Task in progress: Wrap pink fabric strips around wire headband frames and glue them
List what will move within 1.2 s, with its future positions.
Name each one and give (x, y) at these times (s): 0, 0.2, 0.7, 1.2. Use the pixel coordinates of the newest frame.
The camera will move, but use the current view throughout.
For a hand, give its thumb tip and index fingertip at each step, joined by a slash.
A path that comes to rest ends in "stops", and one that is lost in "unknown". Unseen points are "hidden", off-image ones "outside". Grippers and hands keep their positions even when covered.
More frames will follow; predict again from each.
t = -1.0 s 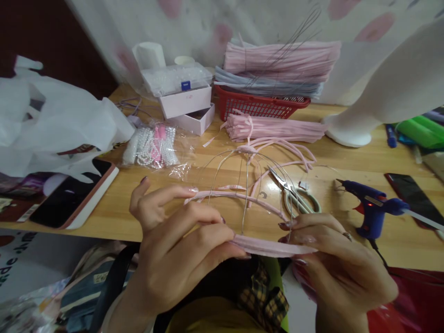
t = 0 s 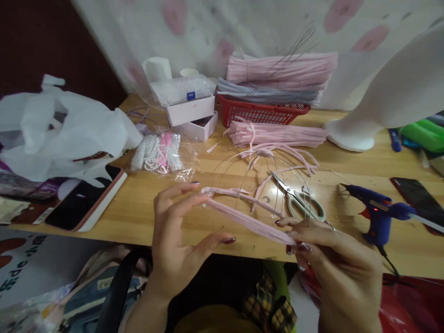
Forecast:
pink-wrapped wire headband frame: (250, 205) (256, 205) (260, 203) (260, 191)
left hand: (228, 230)/(207, 196) (240, 221)/(233, 201) (241, 214)/(233, 204) (250, 233)/(249, 219)
right hand: (293, 240)/(290, 240) (308, 234)/(304, 235) (314, 234)/(307, 229) (280, 226)/(276, 224)

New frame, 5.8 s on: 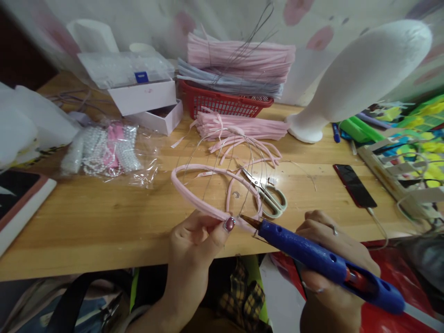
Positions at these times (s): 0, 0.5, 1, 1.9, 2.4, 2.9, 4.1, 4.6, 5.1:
pink-wrapped wire headband frame: (216, 188) (217, 190) (214, 190) (214, 189) (213, 189) (212, 189) (208, 192) (206, 191) (215, 192)
blue hot glue gun: (323, 263) hidden hidden (342, 252) (342, 251) (355, 215) (328, 198) stops
left hand: (230, 218)/(226, 223) (230, 218)/(223, 218) (221, 218)/(211, 216) (219, 220)/(209, 217) (218, 220)/(209, 218) (215, 219)/(205, 216) (206, 218)/(201, 228) (190, 212)/(193, 227) (182, 194)/(182, 217)

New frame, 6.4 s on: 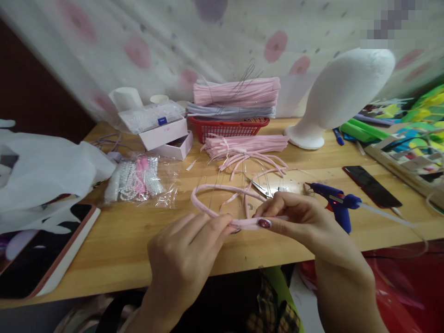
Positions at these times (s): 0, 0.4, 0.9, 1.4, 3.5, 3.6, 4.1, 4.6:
pink-wrapped wire headband frame: (231, 202) (236, 195) (236, 193) (248, 185) (258, 178) (253, 170) (243, 181) (229, 201)
left hand: (227, 223)/(229, 220) (217, 224)/(219, 216) (229, 225)/(231, 218) (244, 233)/(244, 254) (202, 210)/(205, 208) (205, 202)/(213, 197) (223, 228)/(239, 216) (235, 259)/(234, 260)
right hand: (259, 222)/(271, 224) (262, 221)/(275, 219) (262, 219)/(275, 219) (261, 209)/(270, 213) (272, 209)/(282, 217) (259, 205)/(262, 215) (246, 212)/(247, 224) (239, 226)/(245, 232)

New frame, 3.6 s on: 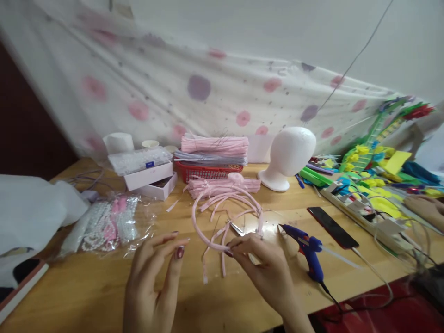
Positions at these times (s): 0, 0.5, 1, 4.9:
pink-wrapped wire headband frame: (228, 215) (218, 225) (204, 248) (196, 232)
left hand: (181, 250)/(189, 244) (198, 282)/(214, 265) (207, 324)/(207, 326) (189, 256)/(181, 258)
right hand: (234, 250)/(236, 263) (221, 260)/(222, 274) (213, 278)/(219, 285) unknown

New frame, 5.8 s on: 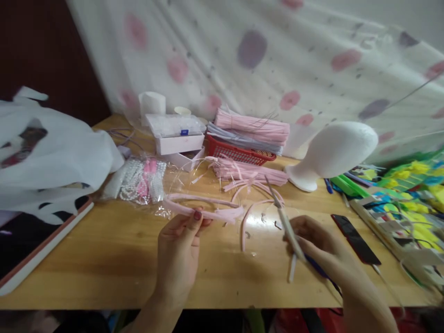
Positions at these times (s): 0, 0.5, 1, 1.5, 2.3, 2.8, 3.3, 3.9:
pink-wrapped wire headband frame: (203, 201) (198, 204) (204, 206) (206, 208) (204, 209) (202, 205) (201, 206) (196, 207)
scissors with pale green handles: (287, 225) (269, 243) (251, 262) (231, 283) (223, 282) (236, 277) (264, 236) (266, 241)
left hand: (205, 211)/(198, 212) (214, 222)/(205, 220) (217, 227)/(207, 226) (210, 228)/(200, 228) (205, 231)/(199, 231) (201, 226)/(195, 227) (198, 225)/(196, 229) (194, 226)/(191, 230)

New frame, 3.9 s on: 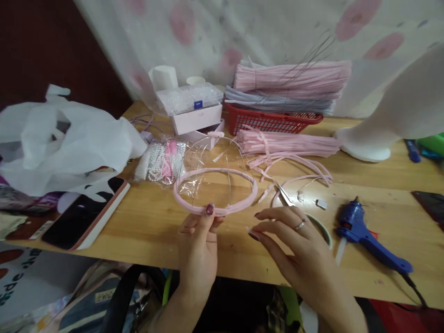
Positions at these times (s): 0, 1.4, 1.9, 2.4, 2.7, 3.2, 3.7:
pink-wrapped wire headband frame: (215, 187) (214, 188) (218, 186) (226, 189) (218, 199) stops
left hand: (213, 206)/(212, 210) (219, 212)/(214, 212) (224, 208)/(218, 210) (232, 214)/(225, 214) (227, 231)/(217, 229) (222, 238)/(213, 239) (220, 236)/(215, 236)
right hand: (259, 227)/(254, 230) (253, 221)/(249, 208) unknown

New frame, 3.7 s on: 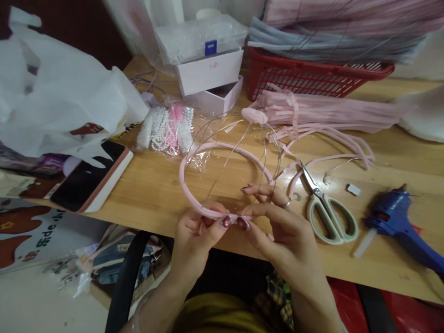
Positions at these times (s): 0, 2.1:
pink-wrapped wire headband frame: (228, 175) (251, 167)
blue hot glue gun: (398, 224) (400, 303)
left hand: (230, 216)/(223, 215) (274, 202)/(260, 200)
right hand: (242, 220)/(241, 221) (361, 293)/(311, 273)

